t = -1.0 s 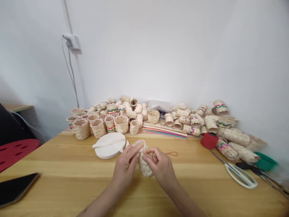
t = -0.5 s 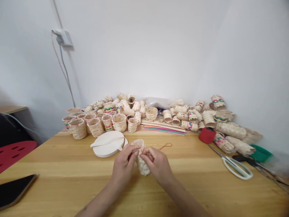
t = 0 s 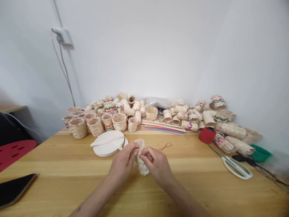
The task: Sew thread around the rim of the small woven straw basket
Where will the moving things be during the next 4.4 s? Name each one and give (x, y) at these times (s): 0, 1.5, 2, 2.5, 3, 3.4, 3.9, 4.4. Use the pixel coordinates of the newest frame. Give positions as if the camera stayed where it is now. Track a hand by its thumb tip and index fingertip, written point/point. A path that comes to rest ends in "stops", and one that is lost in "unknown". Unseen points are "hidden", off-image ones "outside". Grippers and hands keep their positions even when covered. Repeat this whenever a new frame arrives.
small woven straw basket: (141, 158) (144, 161) (141, 161) (140, 163) (141, 164) (141, 165) stops
needle with orange thread: (154, 151) (153, 148) (150, 154) (150, 153) (150, 153) (149, 156) (150, 158) (150, 158)
left hand: (137, 151)/(140, 149) (140, 154)/(143, 152) (139, 153)/(143, 151) (141, 154)/(143, 157) (140, 156)/(143, 154) (141, 157)/(144, 160) (143, 160)/(145, 164) (144, 160)/(146, 165)
right hand: (142, 156)/(143, 159) (153, 145)/(152, 149) (149, 150)/(144, 150) (150, 149)/(146, 147) (154, 148)/(149, 149) (152, 150)/(146, 153) (154, 151)/(148, 157) (154, 151)/(149, 159)

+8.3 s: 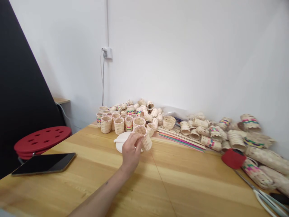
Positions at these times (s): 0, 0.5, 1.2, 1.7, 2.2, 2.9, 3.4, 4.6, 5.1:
small woven straw basket: (143, 138) (170, 172) (170, 171) (170, 173) (173, 174) (172, 174) (171, 176) (167, 179) (166, 178)
needle with orange thread: hidden outside (180, 172) (179, 175) (182, 176) (181, 177) (179, 180) (183, 177) (172, 169)
left hand: (142, 139)/(145, 138) (163, 160)/(165, 158) (169, 173)/(174, 179) (166, 177)/(172, 175) (169, 180)/(180, 186) (169, 180)/(174, 186) (171, 178)/(173, 186) (171, 175)/(175, 181) (171, 173)/(174, 180)

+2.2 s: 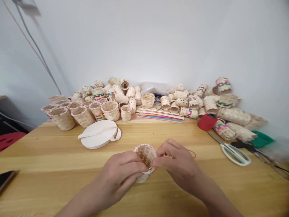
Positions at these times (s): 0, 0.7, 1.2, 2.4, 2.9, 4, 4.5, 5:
small woven straw basket: (145, 163) (144, 163) (143, 166) (138, 171) (137, 170) (107, 130) (117, 133) (120, 134)
needle with orange thread: (154, 163) (153, 165) (151, 168) (156, 165) (143, 158) hidden (165, 156) (141, 143)
left hand: (140, 172)/(152, 175) (140, 171)/(146, 178) (141, 170)/(145, 176) (141, 167)/(147, 171) (141, 164)/(146, 169) (104, 130)/(109, 129) (113, 139)/(118, 134) (117, 141)/(123, 136)
right hand: (161, 156)/(154, 166) (158, 162)/(154, 169) (157, 164)/(152, 171) (148, 157)/(142, 160) (146, 158)/(141, 159) unknown

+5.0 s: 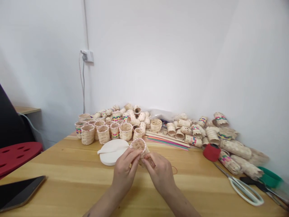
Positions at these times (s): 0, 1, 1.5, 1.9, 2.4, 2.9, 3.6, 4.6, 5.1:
small woven straw basket: (140, 151) (149, 169) (148, 173) (147, 170) (149, 171) (150, 172) stops
needle with orange thread: (156, 162) (154, 158) (154, 163) (159, 161) (159, 162) (158, 165) (158, 162) (157, 168) (157, 170)
left hand: (139, 157)/(144, 153) (146, 162)/(150, 163) (149, 167)/(150, 166) (148, 164)/(149, 168) (152, 169)/(151, 176) (150, 171)/(154, 169) (150, 169)/(152, 175) (150, 171)/(152, 175) (151, 174)/(154, 179)
right hand: (144, 160)/(144, 162) (154, 159)/(150, 157) (153, 160)/(152, 167) (159, 155)/(154, 151) (161, 161)/(158, 164) (159, 164)/(156, 166) (162, 161)/(156, 162) (161, 163)/(155, 168) (159, 165)/(155, 173)

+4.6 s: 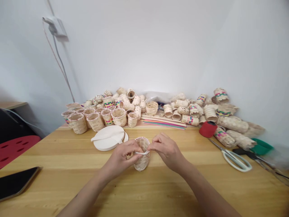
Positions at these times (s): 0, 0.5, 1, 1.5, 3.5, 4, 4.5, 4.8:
small woven straw basket: (142, 154) (142, 156) (142, 158) (141, 157) (114, 130) (112, 131) (145, 153) (144, 158)
needle with orange thread: (149, 150) (149, 152) (149, 153) (151, 150) hidden hidden hidden (154, 147)
left hand: (142, 154)/(144, 157) (143, 156)/(147, 161) (143, 159)/(148, 160) (142, 156)/(146, 158) (112, 130)/(114, 129) (111, 130)/(114, 129) (139, 148)/(140, 143) (143, 153)/(145, 155)
right hand: (154, 145)/(148, 150) (151, 147)/(148, 155) (148, 151)/(147, 159) (150, 144)/(146, 149) unknown

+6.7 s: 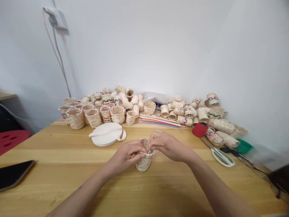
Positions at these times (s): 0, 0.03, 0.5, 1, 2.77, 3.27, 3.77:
small woven straw basket: (144, 156) (144, 156) (143, 156) (142, 156) (111, 125) (110, 125) (146, 153)
needle with orange thread: (149, 151) (149, 151) (150, 149) (147, 148) hidden hidden (190, 148)
left hand: (145, 154)/(148, 159) (145, 154)/(148, 159) (145, 151)/(146, 155) (144, 152)/(146, 157) (109, 123)/(112, 123) (110, 124)/(114, 124) (142, 148)/(146, 147)

